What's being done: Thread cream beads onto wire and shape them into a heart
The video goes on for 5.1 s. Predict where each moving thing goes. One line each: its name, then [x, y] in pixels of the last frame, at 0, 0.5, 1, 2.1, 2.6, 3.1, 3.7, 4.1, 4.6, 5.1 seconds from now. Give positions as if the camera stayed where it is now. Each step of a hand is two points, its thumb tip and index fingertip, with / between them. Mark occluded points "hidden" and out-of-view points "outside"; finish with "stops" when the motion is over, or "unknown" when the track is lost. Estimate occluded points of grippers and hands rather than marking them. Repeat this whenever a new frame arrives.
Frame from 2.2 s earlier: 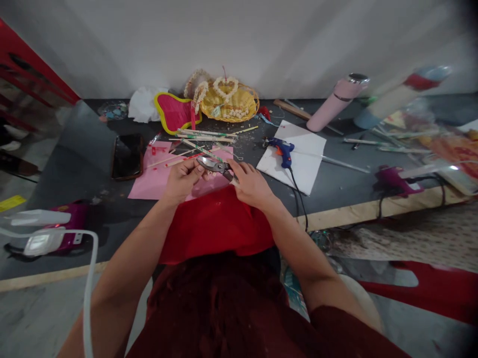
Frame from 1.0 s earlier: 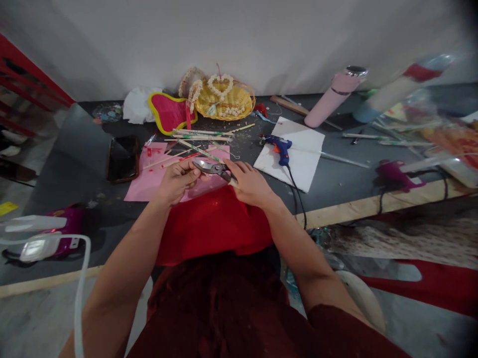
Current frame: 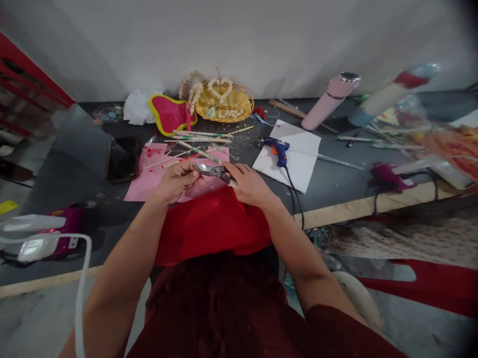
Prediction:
red-handled metal cutters: [222, 173] [223, 173] [223, 171] [251, 167] stops
thin wire with cream beads: [196, 169] [197, 167] [196, 165] [206, 169] [209, 170] [208, 168] [208, 162] [196, 157] stops
left hand: [203, 173]/[201, 175] [204, 169]/[200, 173] [204, 167]/[202, 171] [203, 172]/[208, 171] [207, 174]/[210, 172] [206, 173]/[209, 172] [203, 167]/[206, 166] [194, 162]/[195, 160] stops
right hand: [232, 184]/[223, 162] [234, 182]/[224, 164] [231, 180]/[224, 161] [210, 158]/[210, 172] [210, 163]/[214, 179] [210, 163]/[214, 178] [214, 161]/[214, 165] [219, 167]/[211, 163] [218, 173]/[210, 171] [216, 175]/[210, 173]

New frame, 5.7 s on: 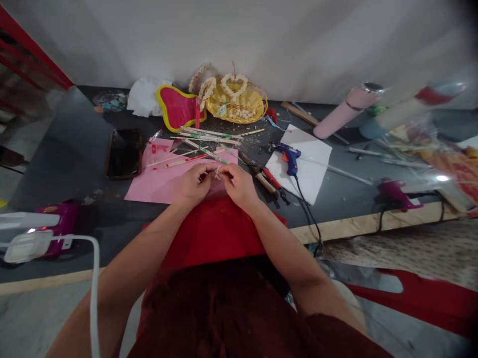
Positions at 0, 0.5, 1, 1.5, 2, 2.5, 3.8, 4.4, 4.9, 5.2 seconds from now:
red-handled metal cutters: [259, 173] [259, 173] [259, 173] [259, 173] [259, 173] [259, 173] [259, 173] [261, 172] [248, 158] [232, 160]
thin wire with cream beads: [217, 170] [218, 172] [217, 172] [219, 171] [218, 171] [217, 171] [213, 168] [211, 168] [204, 163] [196, 157]
left hand: [212, 174]/[218, 170] [216, 175]/[218, 174] [214, 176]/[216, 175] [214, 179]/[218, 175] [216, 176]/[214, 175] [215, 175]/[214, 174] [214, 171]/[213, 172] [213, 170]/[212, 170] [205, 164]/[204, 166] [197, 157]/[196, 160]
right hand: [223, 176]/[219, 175] [223, 175]/[221, 170] [220, 175]/[218, 175] [221, 175]/[221, 177] [221, 172]/[220, 176] [219, 173]/[220, 175] [225, 174]/[222, 169] [257, 179]/[262, 175] [241, 167]/[243, 164] [239, 178]/[229, 167]

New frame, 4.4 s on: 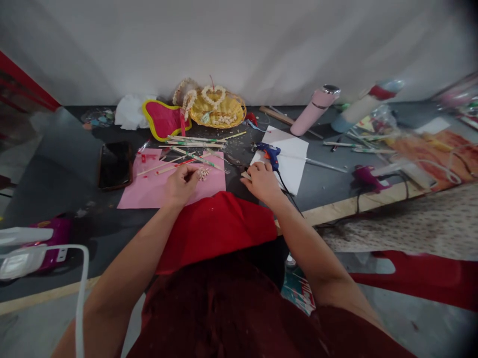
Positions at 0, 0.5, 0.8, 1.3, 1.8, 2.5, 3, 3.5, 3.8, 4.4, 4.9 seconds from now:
red-handled metal cutters: [246, 170] [229, 158] [215, 161] [210, 166] [210, 169] [210, 170] [212, 172] [211, 170] [211, 172] stops
thin wire with cream beads: [199, 170] [191, 166] [183, 161] [186, 162] [189, 165] [187, 167] [186, 168] [189, 168] [189, 169] [187, 170] [189, 174]
left hand: [200, 172]/[199, 173] [192, 167]/[191, 169] [184, 161]/[184, 164] [188, 161]/[187, 165] [196, 165]/[194, 170] [196, 167]/[195, 174] [196, 170]/[193, 176] [198, 171]/[196, 174] [198, 173]/[195, 176] [197, 173]/[193, 177] [196, 175]/[191, 179]
right hand: [243, 177]/[247, 173] [224, 165]/[227, 163] [225, 177]/[215, 168] [225, 183]/[217, 175] [222, 182]/[216, 162] [223, 181]/[213, 162] [225, 182]/[212, 165] [225, 183]/[213, 163] [226, 184]/[212, 164] stops

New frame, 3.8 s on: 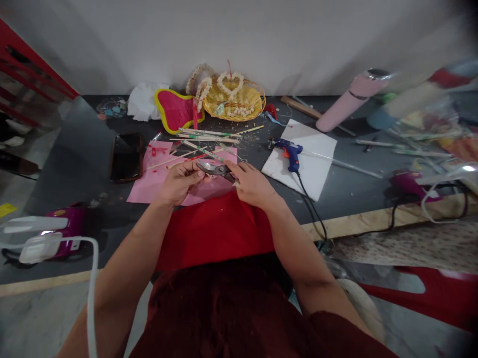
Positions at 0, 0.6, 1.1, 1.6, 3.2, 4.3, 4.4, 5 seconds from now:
red-handled metal cutters: [223, 170] [223, 171] [223, 173] [224, 172] [244, 161] [249, 168] stops
thin wire with cream beads: [198, 167] [196, 167] [198, 172] [197, 168] [174, 151] [191, 156] [197, 158] [210, 168]
left hand: [208, 172]/[205, 175] [207, 172]/[202, 175] [205, 175]/[201, 178] [207, 171]/[202, 175] [178, 150]/[177, 154] [189, 158]/[190, 153] [196, 162]/[197, 157] [211, 170]/[212, 169]
right hand: [237, 184]/[224, 162] [237, 184]/[224, 160] [235, 183]/[221, 162] [236, 184]/[223, 164] [243, 168]/[247, 154] [199, 158]/[199, 161] [205, 161]/[208, 165] [211, 166]/[212, 168]

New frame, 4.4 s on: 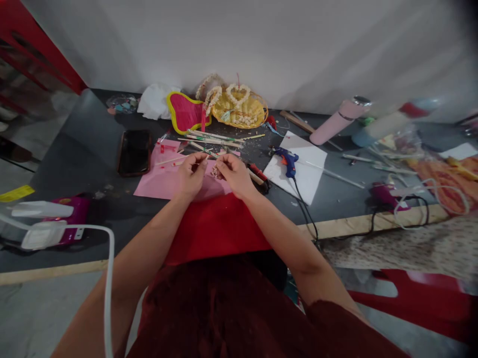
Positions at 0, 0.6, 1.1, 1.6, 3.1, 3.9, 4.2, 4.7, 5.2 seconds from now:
thin wire with cream beads: [208, 157] [219, 168] stops
left hand: [207, 161]/[208, 156] [221, 169]/[220, 169] [220, 169]/[219, 171] [220, 174]/[221, 175] [220, 171]/[218, 170] stops
right hand: [216, 160]/[217, 164] [222, 165]/[221, 168] [221, 168]/[220, 170] stops

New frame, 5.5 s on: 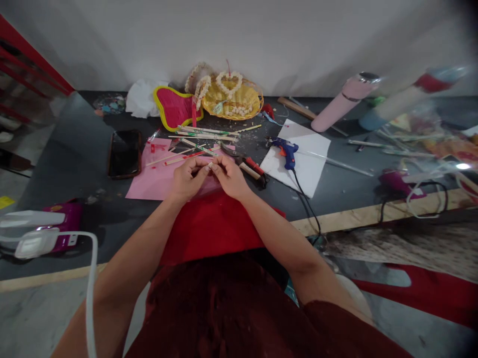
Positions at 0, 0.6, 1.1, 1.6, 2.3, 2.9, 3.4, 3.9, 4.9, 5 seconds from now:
red-handled metal cutters: [249, 165] [249, 165] [249, 165] [249, 165] [249, 165] [241, 163] [243, 162] [241, 148] [219, 160] [219, 160]
thin wire with cream beads: [210, 164] [210, 164] [203, 162] [205, 163] [204, 163] [203, 164] [204, 163] [201, 158] [192, 153] [192, 153]
left hand: [210, 168]/[208, 167] [209, 167]/[208, 167] [205, 164]/[205, 165] [206, 165]/[207, 166] [206, 166]/[206, 167] [205, 166]/[205, 167] [204, 165]/[205, 166] [200, 160]/[201, 162] [193, 154]/[194, 158] [195, 155]/[195, 159]
right hand: [210, 163]/[213, 168] [215, 163]/[215, 166] [225, 165]/[221, 164] [226, 166]/[220, 164] [224, 166]/[220, 165] [236, 166]/[241, 165] [248, 169]/[247, 167] [234, 163]/[237, 157] [236, 180]/[222, 166] [236, 180]/[222, 166]

